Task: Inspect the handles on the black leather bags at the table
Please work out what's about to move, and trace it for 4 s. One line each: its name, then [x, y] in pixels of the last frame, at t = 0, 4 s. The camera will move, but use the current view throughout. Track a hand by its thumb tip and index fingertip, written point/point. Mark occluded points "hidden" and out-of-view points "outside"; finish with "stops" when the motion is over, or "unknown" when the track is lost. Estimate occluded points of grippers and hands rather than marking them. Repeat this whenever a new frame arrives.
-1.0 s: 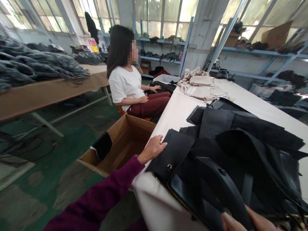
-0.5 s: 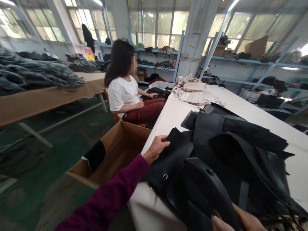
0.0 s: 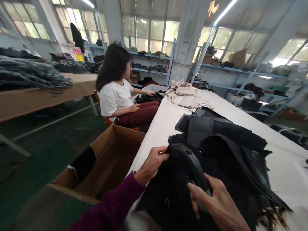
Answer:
black handheld detector: [190, 166] [172, 212]
black leather bag panel with gold hardware: [166, 189] [174, 160]
left hand: [174, 156]/[178, 150] [149, 177]/[155, 177]
right hand: [187, 181]/[192, 194] outside

